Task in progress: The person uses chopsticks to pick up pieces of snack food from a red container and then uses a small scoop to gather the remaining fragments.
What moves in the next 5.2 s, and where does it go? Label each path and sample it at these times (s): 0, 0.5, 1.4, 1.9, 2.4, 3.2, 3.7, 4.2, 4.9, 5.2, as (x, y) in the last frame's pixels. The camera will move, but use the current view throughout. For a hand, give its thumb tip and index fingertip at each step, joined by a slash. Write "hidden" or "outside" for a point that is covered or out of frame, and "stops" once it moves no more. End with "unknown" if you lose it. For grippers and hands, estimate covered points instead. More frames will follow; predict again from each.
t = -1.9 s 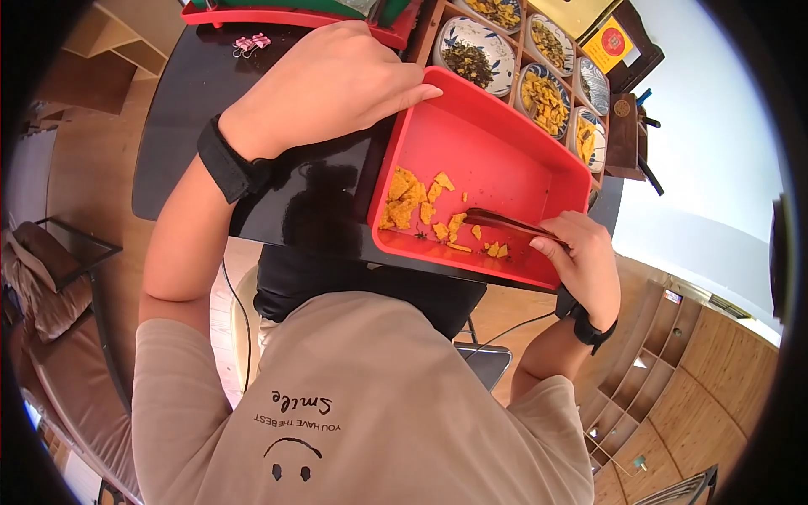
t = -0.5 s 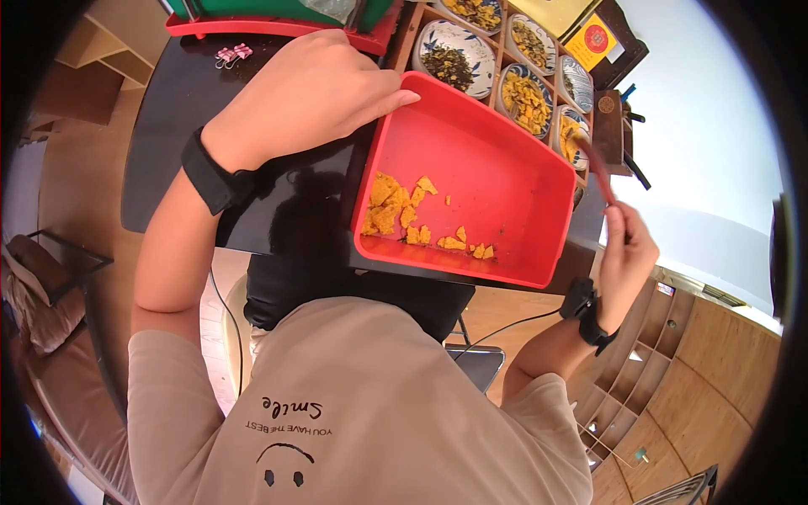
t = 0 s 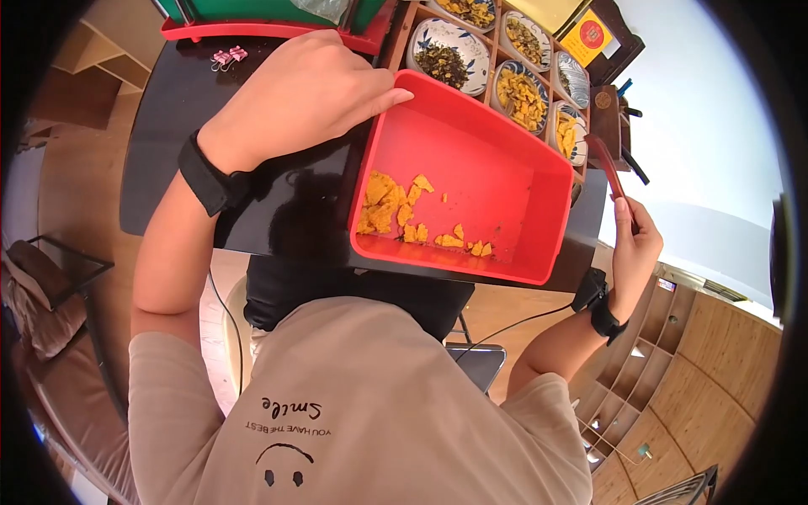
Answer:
brown wooden tongs: (610, 173) (506, 228) (505, 240) (504, 238) (506, 225) (547, 196) (615, 176) (492, 215) (469, 205) (481, 203)
small yellow snack piece: (458, 231) (458, 231) (460, 223) (463, 218) (465, 203) (520, 169) hidden hidden hidden hidden
right hand: (616, 197)/(616, 195) (530, 246)/(539, 228) (524, 262)/(538, 247) (525, 260)/(536, 244) (528, 248)/(539, 229) (558, 233)/(571, 226) (619, 199)/(624, 198) (519, 239)/(532, 224) (495, 227)/(511, 218) (510, 227)/(523, 217)

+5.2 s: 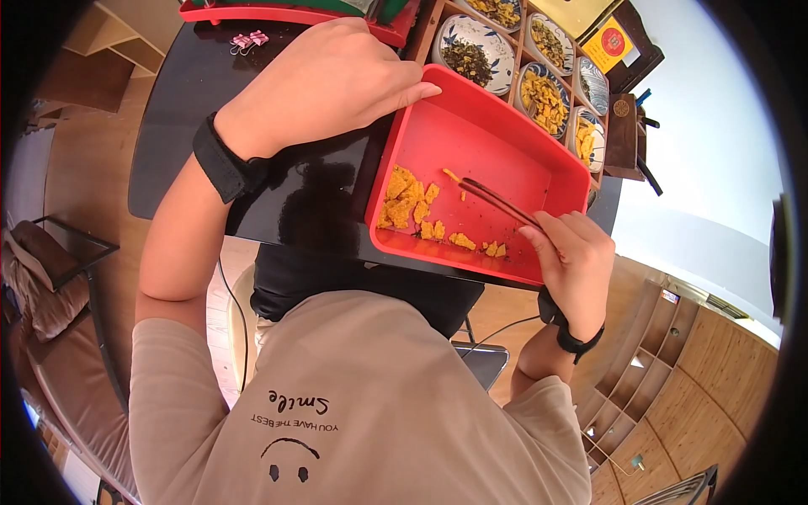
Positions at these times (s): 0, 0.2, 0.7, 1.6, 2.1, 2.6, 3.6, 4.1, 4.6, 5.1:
brown wooden tongs: (500, 203) (540, 195) (509, 204) (506, 195) (498, 198) (608, 172) (545, 261) (528, 250) (507, 240) (494, 230)
triangular yellow snack piece: (451, 174) (452, 178) (452, 178) (452, 178) (444, 180) (587, 133) hidden hidden hidden hidden
right hand: (527, 230)/(541, 220) (556, 226)/(570, 217) (537, 227)/(549, 209) (535, 224)/(545, 208) (531, 222)/(540, 206) (620, 212)/(626, 203) (569, 275)/(572, 250) (558, 267)/(560, 240) (539, 259)/(543, 231) (529, 252)/(533, 221)

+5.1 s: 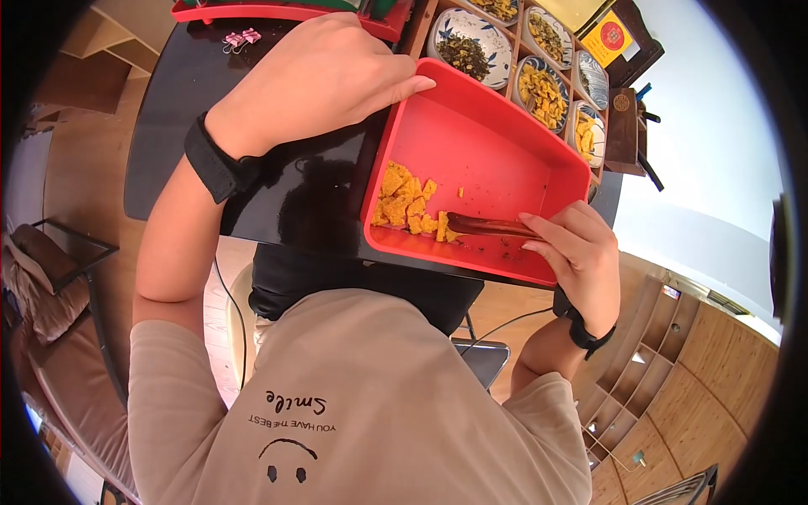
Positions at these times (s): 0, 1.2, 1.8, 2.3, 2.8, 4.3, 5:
brown wooden tongs: (492, 227) (468, 223) (550, 186) (625, 169) (489, 216) (456, 199) (534, 168)
yellow snack piece: hidden (412, 221) (501, 155) hidden hidden hidden hidden
left hand: (414, 88)/(368, 81) (411, 88)/(371, 82) (412, 87)/(372, 80) (412, 87)/(367, 81) (413, 90)/(374, 80) (415, 93)/(385, 77) (412, 91)/(377, 81)
right hand: (528, 249)/(531, 218) (508, 241)/(521, 225) (577, 219)/(591, 210) (630, 202)/(633, 198) (526, 240)/(536, 217) (494, 228)/(510, 218) (561, 214)/(569, 201)

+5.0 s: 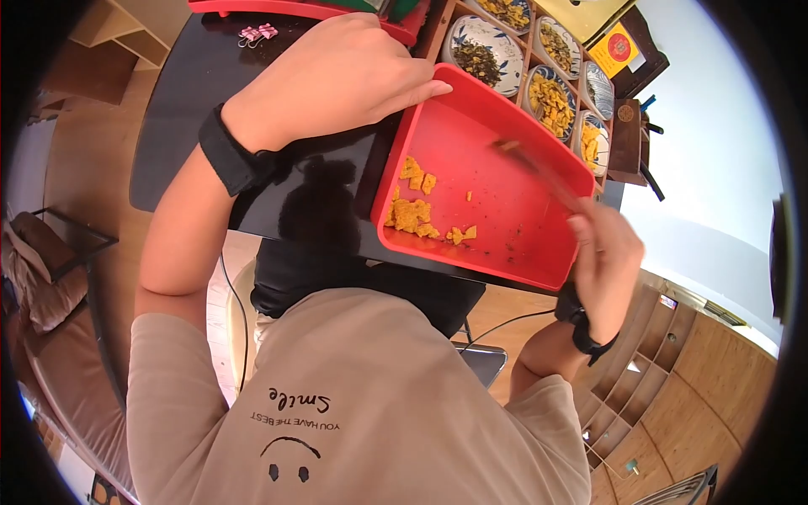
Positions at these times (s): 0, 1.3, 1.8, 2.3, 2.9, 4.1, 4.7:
brown wooden tongs: (543, 174) (520, 222) (510, 213) (511, 216) (633, 181) (500, 233) (492, 238)
right hand: (568, 220)/(575, 208) (546, 243)/(558, 233) (536, 237)/(550, 227) (538, 239)/(553, 229) (647, 204)/(648, 205) (535, 251)/(540, 221) (528, 257)/(534, 228)

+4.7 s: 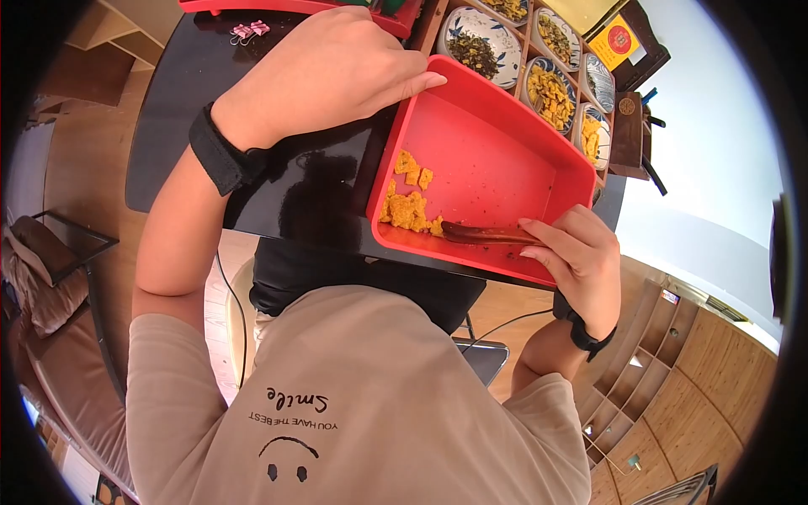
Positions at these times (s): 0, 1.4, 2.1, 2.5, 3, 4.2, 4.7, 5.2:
brown wooden tongs: (490, 235) (485, 179) (452, 193) (466, 194) (623, 170) (484, 206) (525, 230) (556, 268)
right hand: (526, 254)/(533, 224) (521, 215)/(540, 210) (495, 218)/(521, 218) (511, 220)/(537, 218) (632, 208)/(626, 217) (518, 232)/(531, 220) (549, 252)/(556, 239) (565, 285)/(564, 271)

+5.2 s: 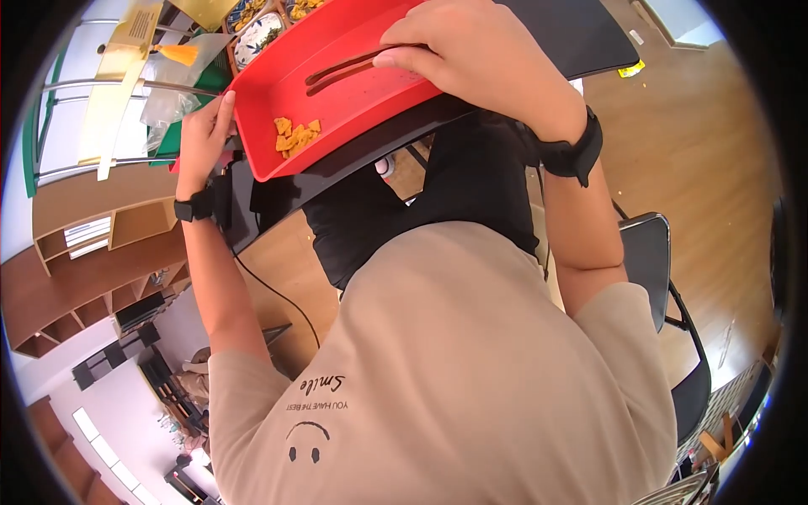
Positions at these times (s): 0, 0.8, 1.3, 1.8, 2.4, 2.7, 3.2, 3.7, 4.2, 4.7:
brown wooden tongs: (347, 67) (359, 58) (345, 63) (345, 74) (315, 96) (312, 99) (304, 105) (309, 112) (320, 103) (322, 99)
left hand: (233, 94)/(233, 114) (230, 94)/(230, 116) (230, 93)/(231, 117) (229, 94)/(230, 113) (231, 94)/(232, 110) (230, 95)/(231, 108) (229, 95)/(230, 105) (224, 97)/(223, 99) (231, 95)/(232, 106) (230, 95)/(231, 105)
right hand: (388, 59)/(407, 49) (402, 50)/(428, 51) (389, 52)/(418, 52) (386, 60)/(417, 55) (349, 92)/(383, 79) (342, 96)/(375, 82) (359, 94)/(390, 80) (349, 93)/(381, 78) stops

